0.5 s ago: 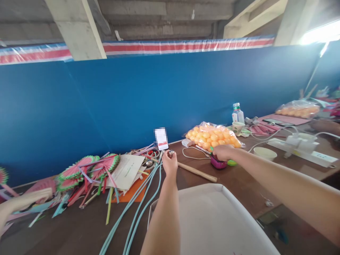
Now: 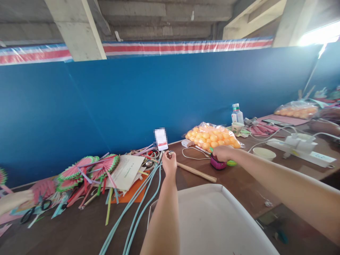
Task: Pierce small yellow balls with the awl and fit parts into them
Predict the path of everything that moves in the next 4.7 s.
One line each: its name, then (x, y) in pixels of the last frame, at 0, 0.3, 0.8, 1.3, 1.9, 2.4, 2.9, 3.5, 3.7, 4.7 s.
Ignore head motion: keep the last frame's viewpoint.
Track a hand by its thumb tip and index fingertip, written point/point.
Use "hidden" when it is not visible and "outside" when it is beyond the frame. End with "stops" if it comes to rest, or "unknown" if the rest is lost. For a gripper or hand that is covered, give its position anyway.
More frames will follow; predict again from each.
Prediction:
right hand: (223, 161)/(219, 161) (223, 160)/(219, 161) (223, 161)/(220, 161) (204, 148)/(205, 149) (175, 151)/(176, 148) (172, 150)/(174, 150) (173, 147)/(173, 147) (173, 148)/(173, 150) stops

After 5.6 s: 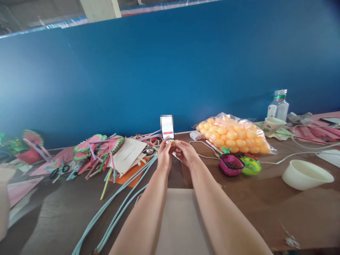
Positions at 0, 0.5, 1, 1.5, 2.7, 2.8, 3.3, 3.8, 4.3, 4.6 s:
left hand: (170, 141)/(169, 137) (171, 141)/(169, 137) (171, 141)/(169, 137) (170, 141)/(170, 138) (170, 141)/(170, 138) (170, 141)/(170, 138) (170, 141)/(170, 139) (171, 142)/(170, 139) (164, 142)/(163, 142) (162, 143)/(163, 143)
right hand: (175, 142)/(176, 143) (175, 142)/(176, 144) (174, 142)/(177, 145) (175, 142)/(176, 144) (173, 142)/(176, 145) (173, 142)/(177, 145) (173, 141)/(177, 145) (173, 141)/(177, 145) (176, 155)/(179, 152) (180, 158)/(179, 154)

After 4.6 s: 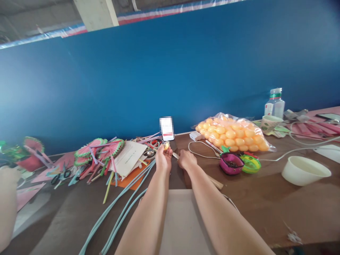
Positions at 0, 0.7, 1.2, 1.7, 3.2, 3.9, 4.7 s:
wooden-handled hammer: (193, 167) (194, 159) (194, 158) (194, 159) (195, 160) (194, 158) (199, 168)
right hand: (180, 159)/(179, 155) (177, 148)/(174, 142) (179, 147)/(176, 141) (179, 148)/(175, 143) (179, 149)/(175, 144) (178, 148)/(175, 142) (181, 157)/(180, 155)

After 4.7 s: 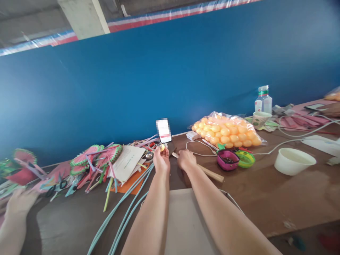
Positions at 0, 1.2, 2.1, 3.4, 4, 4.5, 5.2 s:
small yellow ball: (163, 147) (169, 143) (173, 145) (173, 150) (174, 151) (171, 148) (168, 150)
left hand: (158, 147)/(160, 147) (169, 143)/(168, 138) (171, 143)/(171, 141) (172, 146)/(172, 148) (173, 146)/(173, 148) (169, 145)/(170, 147) (164, 146)/(166, 147)
right hand: (180, 158)/(179, 155) (172, 144)/(170, 140) (178, 141)/(175, 142) (230, 159)/(228, 160) (234, 160)/(229, 161) (200, 141)/(200, 142) (174, 144)/(177, 144)

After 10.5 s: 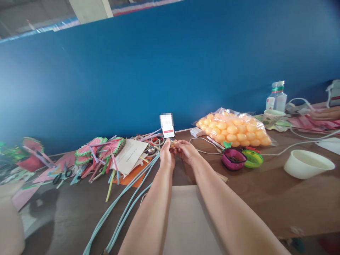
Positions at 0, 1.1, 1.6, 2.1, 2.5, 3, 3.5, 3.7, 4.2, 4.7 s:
small yellow ball: (173, 145) (167, 146) stops
wooden-handled hammer: hidden (201, 164) (199, 161) (197, 157) stops
left hand: (169, 138)/(173, 140) (163, 142)/(166, 142) (161, 145)/(163, 145) (163, 144)/(164, 144) stops
right hand: (173, 141)/(178, 144) (177, 146)/(180, 146) (182, 147)/(181, 142) (180, 143)/(177, 138) stops

